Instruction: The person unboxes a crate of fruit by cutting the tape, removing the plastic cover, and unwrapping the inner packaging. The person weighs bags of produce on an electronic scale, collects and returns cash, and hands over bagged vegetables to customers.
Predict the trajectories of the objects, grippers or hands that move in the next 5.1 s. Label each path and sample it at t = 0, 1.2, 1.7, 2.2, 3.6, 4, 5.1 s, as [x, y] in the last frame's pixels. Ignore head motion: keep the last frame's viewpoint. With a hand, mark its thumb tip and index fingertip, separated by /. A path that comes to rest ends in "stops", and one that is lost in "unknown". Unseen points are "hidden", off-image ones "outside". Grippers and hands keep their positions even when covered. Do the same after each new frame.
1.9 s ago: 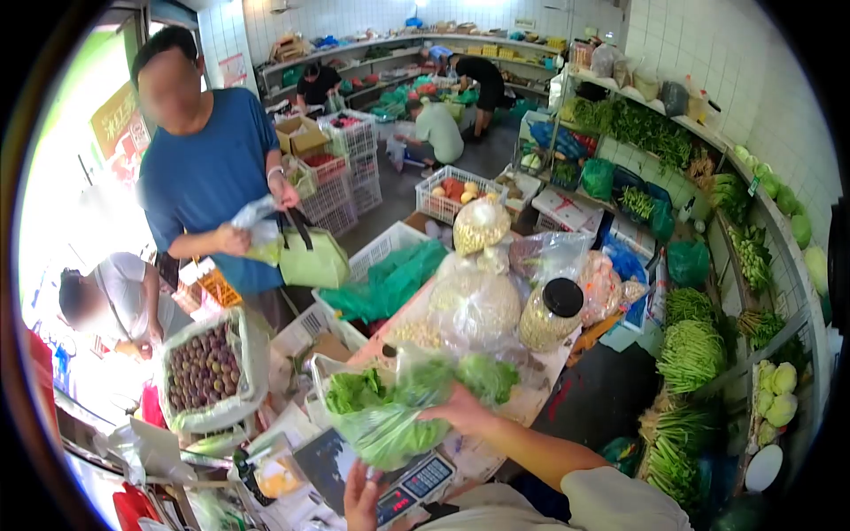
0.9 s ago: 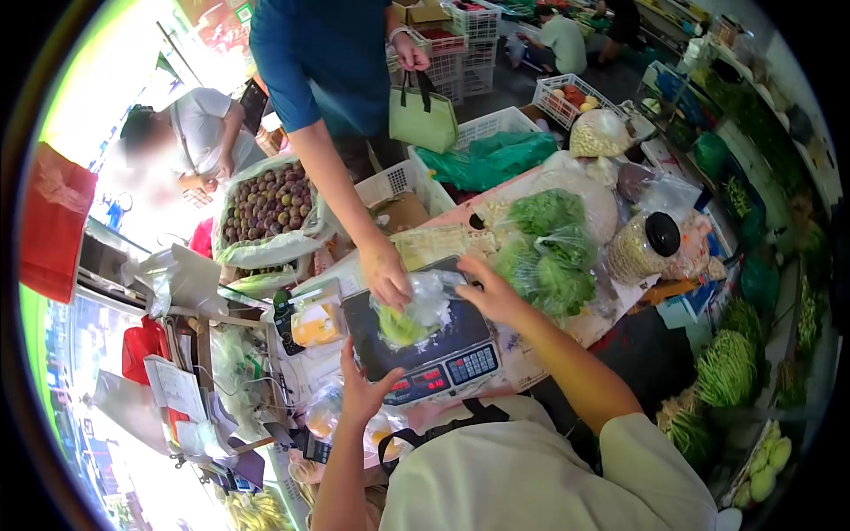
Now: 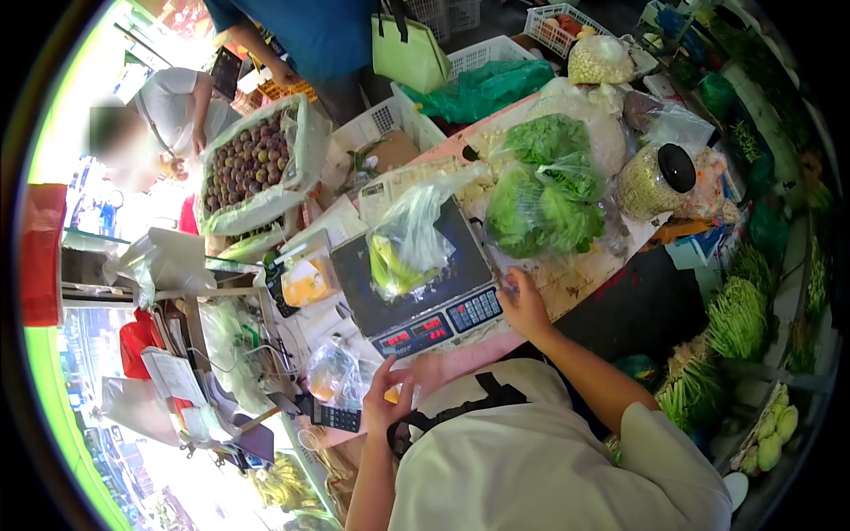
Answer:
bag of green peppers: [405, 250] [405, 250] [405, 250] [405, 250] [451, 250] [433, 255] [448, 256]
bag of orange fruit: [345, 376] [345, 376] [345, 376] [334, 376] [371, 276] [371, 267] [370, 253]
left hand: [411, 380]/[387, 356] [432, 403]/[424, 389] [420, 403]/[406, 392] [384, 380]/[344, 356] [327, 270]/[332, 266] [377, 293]/[370, 267] [38, 272]/[41, 266]
right hand: [501, 291]/[513, 268] [482, 308]/[494, 266] [495, 304]/[500, 276] [494, 303]/[502, 275] [448, 288]/[454, 244] [411, 317]/[414, 240] [438, 297]/[444, 250]

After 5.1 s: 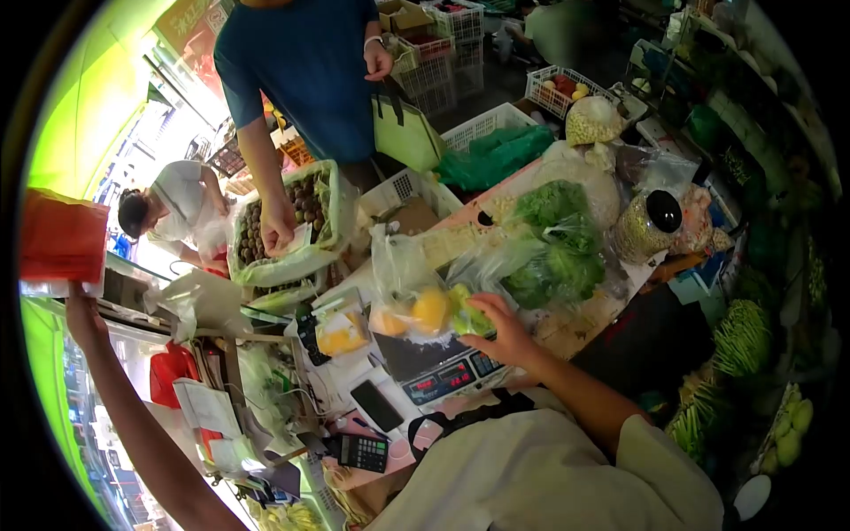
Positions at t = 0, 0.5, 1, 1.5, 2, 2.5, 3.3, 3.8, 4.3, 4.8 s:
empty clear plastic bag: [60, 288] [74, 323] [339, 354] [404, 378] [316, 380] [313, 391] [329, 406] stops
folded banknotes: [297, 238] [297, 238] [297, 238] [297, 238] [297, 238] [297, 238] [385, 407] [414, 422] [452, 453] [483, 445]
left hand: [71, 280]/[76, 276] [78, 327]/[79, 320] [351, 459]/[343, 460] [320, 449]/[324, 457] [320, 423]/[316, 423] [358, 396]/[342, 390] [428, 409]/[430, 395] [438, 436]/[442, 431] [469, 465]/[468, 462] [480, 464]/[483, 465]
right hand: [466, 340]/[470, 301] [442, 344]/[441, 308] [414, 450]/[376, 403] [485, 343]/[436, 315] [482, 286]/[482, 286] [318, 224]/[330, 235] [444, 405]/[448, 403] [498, 413]/[499, 409] [490, 399]/[491, 390] [510, 428]/[511, 432]

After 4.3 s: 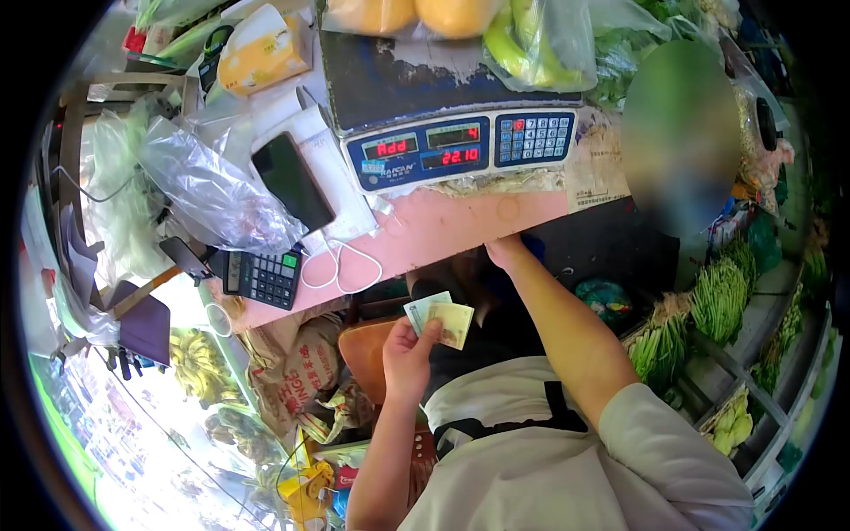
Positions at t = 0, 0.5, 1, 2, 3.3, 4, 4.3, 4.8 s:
folded banknotes: [440, 320] [503, 293] [532, 269] [538, 302] [498, 336] [473, 350] [464, 373] [474, 410]
small change banknotes: hidden hidden hidden hidden [506, 246] [499, 248] [495, 249] [490, 275]
dark cash drawer: hidden [491, 256] [482, 265] [455, 268] stops
left hand: [434, 323]/[432, 318] [444, 319]/[446, 320] [450, 301]/[449, 305] [467, 294]/[466, 287] [465, 325]/[469, 320] [436, 333]/[445, 323] [434, 337]/[445, 330] [436, 356]/[441, 347]
right hand: [475, 215]/[478, 202] [487, 267]/[487, 274] [480, 277]/[479, 283] [491, 302]/[495, 311] [470, 333]/[475, 336] [495, 214]/[493, 197] [507, 246]/[509, 223] [494, 273]/[490, 272]

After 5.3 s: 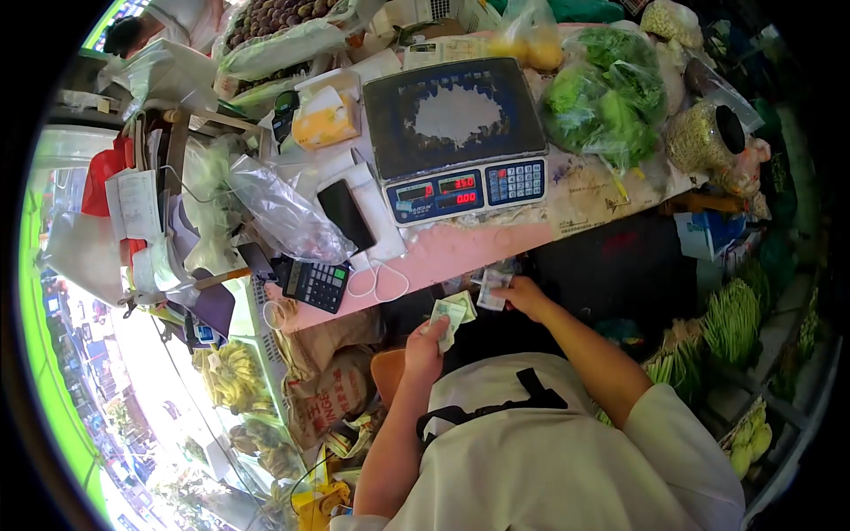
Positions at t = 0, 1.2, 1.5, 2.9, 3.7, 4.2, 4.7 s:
folded banknotes: [452, 316] [420, 218] [421, 193] hidden hidden hidden hidden
left hand: [445, 319]/[448, 316] [393, 208]/[379, 180] [407, 205]/[336, 147] [379, 292]/[377, 279] [412, 291]/[407, 283] unknown
right hand: [490, 297]/[489, 297] [432, 214]/[430, 205] [433, 182]/[422, 165] [514, 92]/[502, 96] [541, 189]/[529, 198] unknown

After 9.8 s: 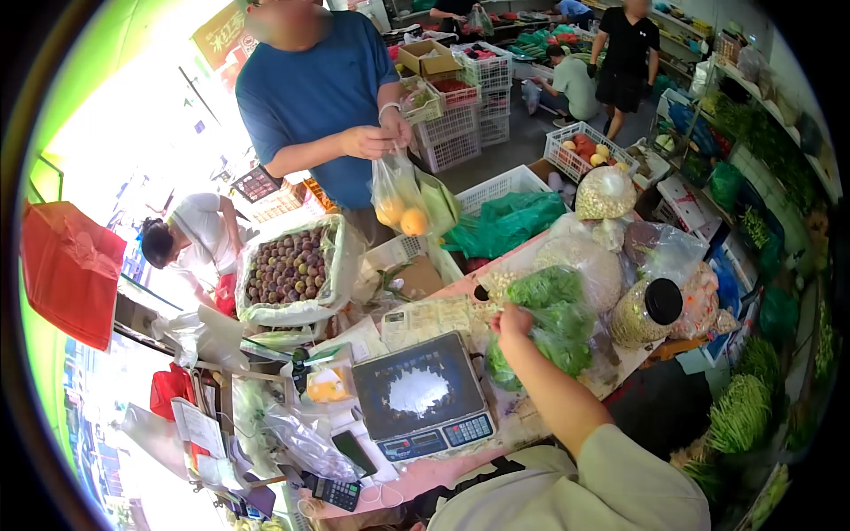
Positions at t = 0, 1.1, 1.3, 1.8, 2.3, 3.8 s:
clear bag of leafy greens: [547, 292] [509, 235] [485, 237] [444, 221] [441, 227] [426, 181]
left hand: [422, 519]/[425, 518] [438, 517]/[441, 513] [445, 517]/[449, 514] [438, 512]/[440, 512] [430, 512]/[431, 515] [551, 363]/[555, 375]
right hand: [507, 297]/[506, 306] [487, 192]/[503, 188] [454, 189]/[471, 183] [429, 175]/[438, 181] [419, 178]/[430, 180] [562, 397]/[560, 384]

